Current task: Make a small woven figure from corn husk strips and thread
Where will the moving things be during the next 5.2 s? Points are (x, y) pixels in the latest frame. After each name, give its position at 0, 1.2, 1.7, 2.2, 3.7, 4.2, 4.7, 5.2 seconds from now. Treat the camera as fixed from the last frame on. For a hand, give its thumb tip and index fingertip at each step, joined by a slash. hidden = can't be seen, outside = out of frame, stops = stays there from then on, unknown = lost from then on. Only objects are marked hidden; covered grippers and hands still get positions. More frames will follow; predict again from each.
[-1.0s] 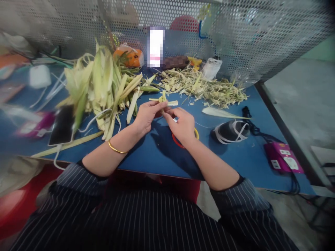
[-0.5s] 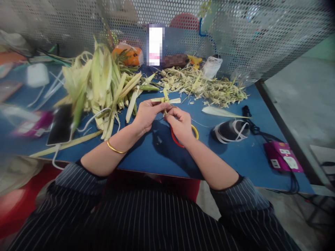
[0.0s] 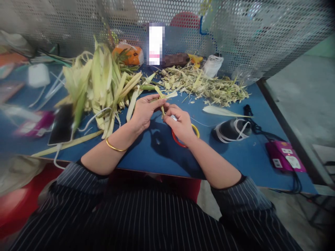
cross-shaped corn husk figure: (163, 98) (169, 114) (170, 114) (166, 105) (167, 100) (170, 103) (166, 102) (168, 104)
left hand: (169, 98)/(164, 96) (176, 112)/(173, 115) (176, 112)/(173, 116) (174, 108)/(169, 110) (168, 100)/(171, 102) (173, 102)/(171, 101) (169, 98)/(167, 102) (174, 106)/(170, 108)
right hand: (164, 117)/(166, 123) (174, 107)/(175, 109) (177, 102)/(177, 106) (170, 110)/(173, 118) (173, 106)/(172, 112) (168, 111)/(171, 118) (169, 108)/(174, 112) (170, 111)/(172, 119)

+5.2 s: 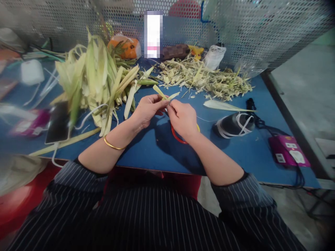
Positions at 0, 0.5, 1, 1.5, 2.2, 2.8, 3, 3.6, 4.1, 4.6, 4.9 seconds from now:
cross-shaped corn husk figure: (166, 98) (167, 99) (168, 104) (169, 111) (172, 114) (167, 98) (167, 97) (165, 99) (168, 102) (170, 107) (172, 109)
left hand: (173, 101)/(169, 103) (173, 99)/(169, 101) (171, 95)/(169, 105) (176, 112)/(172, 115) (177, 116)/(170, 123) (167, 94)/(169, 101) (167, 94)/(169, 100) (166, 97)/(167, 100) (165, 91)/(174, 98) (177, 104)/(176, 109) (175, 103)/(179, 110)
right hand: (169, 106)/(171, 114) (168, 108)/(172, 117) (174, 92)/(176, 104) (173, 100)/(179, 107) (172, 102)/(175, 108) (174, 96)/(171, 101) (169, 103)/(168, 106) (172, 104)/(170, 109) (177, 101)/(173, 101) (176, 99)/(176, 104) (177, 97)/(177, 104)

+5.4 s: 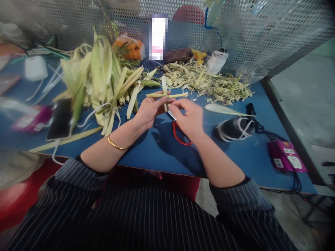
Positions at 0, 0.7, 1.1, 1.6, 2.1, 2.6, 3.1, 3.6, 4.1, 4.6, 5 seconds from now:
cross-shaped corn husk figure: (166, 96) (166, 98) (162, 98) (150, 102) (154, 87) stops
broad pale corn husk leaf: (221, 109) (221, 109) (221, 109) (228, 113) (208, 85) (178, 86) (179, 89) (171, 84) (171, 85) (173, 87) (175, 86)
left hand: (170, 96)/(170, 94) (169, 98)/(169, 96) (165, 94)/(166, 93) (154, 106)/(145, 105) (170, 88)/(169, 97) (173, 103)/(168, 103) (173, 105)/(169, 105) (170, 101)/(167, 102) (168, 98)/(167, 102) (171, 103)/(169, 103) (168, 100)/(167, 101)
right hand: (173, 104)/(173, 109) (166, 109)/(169, 117) (180, 100)/(177, 103) (209, 104)/(206, 104) (179, 104)/(170, 104) (170, 103)/(176, 103) (173, 101)/(177, 105) (170, 104)/(172, 108) (174, 101)/(175, 106) (173, 103)/(174, 107) (176, 101)/(176, 106)

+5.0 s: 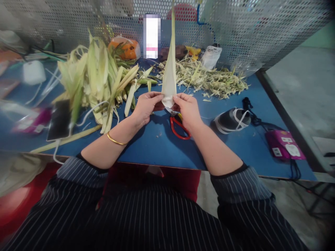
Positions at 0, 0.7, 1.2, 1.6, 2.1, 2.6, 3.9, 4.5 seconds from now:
broad pale corn husk leaf: (170, 79) (170, 81) (169, 81) (169, 83) (170, 85) (164, 81) (166, 85) (190, 87)
narrow corn husk strip: hidden hidden hidden hidden hidden (171, 90) (205, 90) hidden
left hand: (164, 96)/(164, 97) (167, 98)/(165, 100) (170, 96)/(166, 102) (170, 95)/(166, 102) (169, 96)/(164, 102) (167, 92)/(163, 99) (167, 98)/(162, 102) (177, 108)/(173, 111)
right hand: (172, 96)/(172, 101) (167, 100)/(171, 104) (164, 99)/(170, 105) (166, 98)/(171, 104) (168, 97)/(171, 102) (169, 93)/(174, 101) (212, 82)/(223, 69) (185, 88)/(186, 91)

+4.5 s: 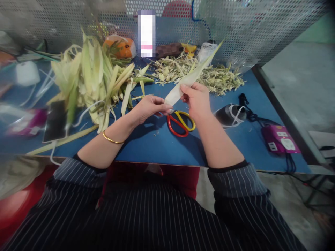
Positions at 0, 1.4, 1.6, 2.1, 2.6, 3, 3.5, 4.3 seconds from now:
broad pale corn husk leaf: (184, 84) (153, 85) (151, 83) (142, 75) (150, 84) (146, 85) (147, 96) (156, 95)
scissors with red and yellow handles: (175, 117) (173, 116) (173, 113) (174, 93) (170, 100) (183, 94) (188, 91) (185, 96)
left hand: (173, 105)/(170, 109) (157, 89)/(157, 94) (154, 86)/(155, 92) (147, 79)/(146, 86) (154, 89)/(155, 92) (152, 81)/(152, 89) (155, 85)/(157, 90) (151, 75)/(157, 80)
right hand: (181, 85)/(182, 89) (177, 121)/(175, 111) (177, 118)/(177, 112) (171, 105)/(173, 95) (164, 106)/(168, 103) (174, 95)/(180, 94) (190, 98)/(193, 88) (163, 106)/(163, 104)

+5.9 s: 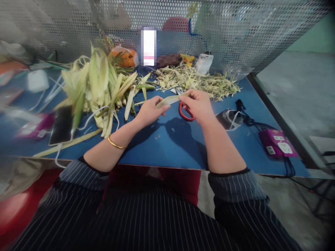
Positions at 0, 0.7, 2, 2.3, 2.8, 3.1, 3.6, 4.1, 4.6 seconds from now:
broad pale corn husk leaf: (169, 101) (157, 112) (150, 105) (155, 111) (163, 111) (170, 105) (165, 102) (155, 97) (159, 96)
scissors with red and yellow handles: (185, 104) (184, 103) hidden (176, 108) (186, 102) stops
left hand: (170, 106)/(165, 108) (165, 105)/(164, 109) (156, 93)/(155, 99) (159, 96)/(161, 100) (167, 96)/(172, 99) (173, 108)/(169, 112) (169, 106)/(166, 111) (163, 101)/(159, 105) (166, 100)/(163, 104)
right hand: (180, 97)/(181, 100) (187, 109)/(189, 102) unknown

